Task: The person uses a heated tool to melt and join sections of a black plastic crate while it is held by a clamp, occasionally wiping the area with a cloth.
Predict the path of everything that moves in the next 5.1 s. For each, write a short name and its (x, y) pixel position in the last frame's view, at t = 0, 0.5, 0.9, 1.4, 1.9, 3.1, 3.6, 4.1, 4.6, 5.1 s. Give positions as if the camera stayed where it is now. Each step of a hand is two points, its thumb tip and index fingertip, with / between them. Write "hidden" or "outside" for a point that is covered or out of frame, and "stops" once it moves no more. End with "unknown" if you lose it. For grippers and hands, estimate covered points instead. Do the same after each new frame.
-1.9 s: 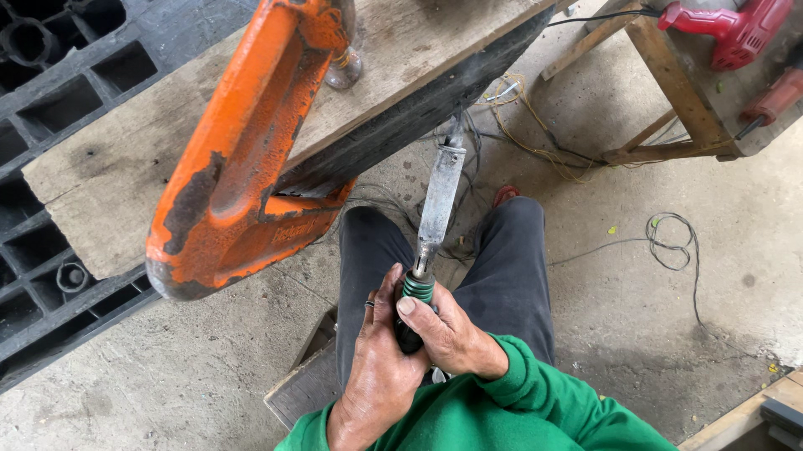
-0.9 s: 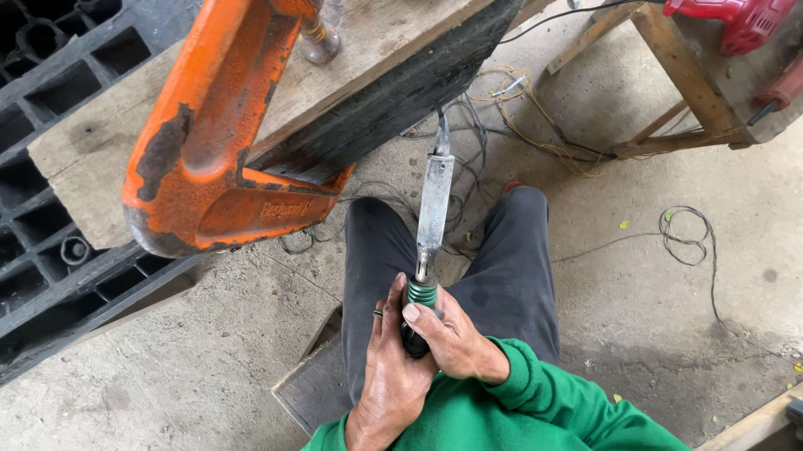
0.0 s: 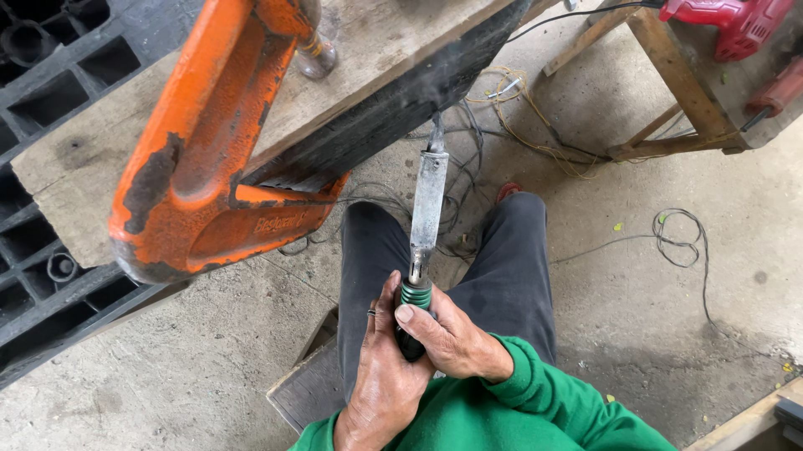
right hand: (405, 310)/(386, 302) (405, 306)/(385, 302) (406, 303)/(391, 299) (406, 302)/(392, 299) (406, 301)/(394, 300) (408, 317)/(391, 311) (404, 313)/(401, 314) (408, 316)/(407, 317) (403, 311)/(392, 304) (398, 306)/(389, 301)

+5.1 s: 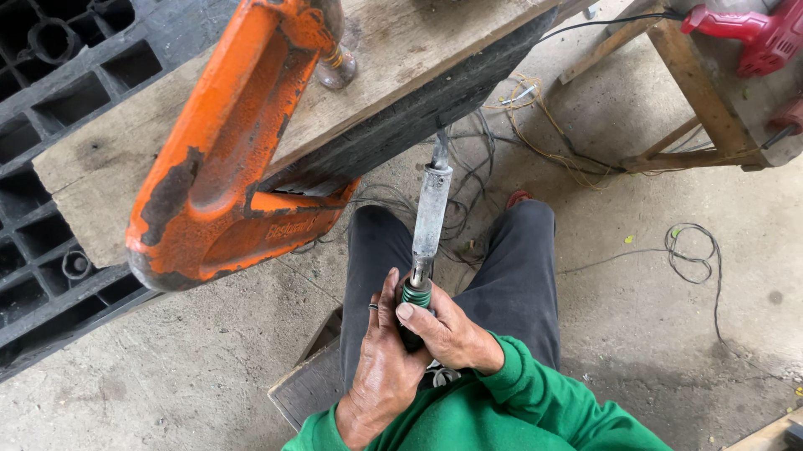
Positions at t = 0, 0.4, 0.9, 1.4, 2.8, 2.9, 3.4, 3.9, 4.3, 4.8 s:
left hand: (435, 337)/(389, 271) (437, 338)/(391, 271) (436, 338)/(392, 271) (438, 338)/(393, 271) (438, 340)/(398, 286) (437, 338)/(397, 285) (434, 340)/(391, 283) stops
right hand: (403, 309)/(394, 302) (403, 309)/(390, 300) (403, 309)/(390, 300) (403, 309)/(390, 298) (405, 321)/(400, 314) (405, 320)/(400, 313) (402, 321)/(401, 319) (396, 313)/(390, 309) (394, 315)/(386, 309) (396, 316)/(381, 309)

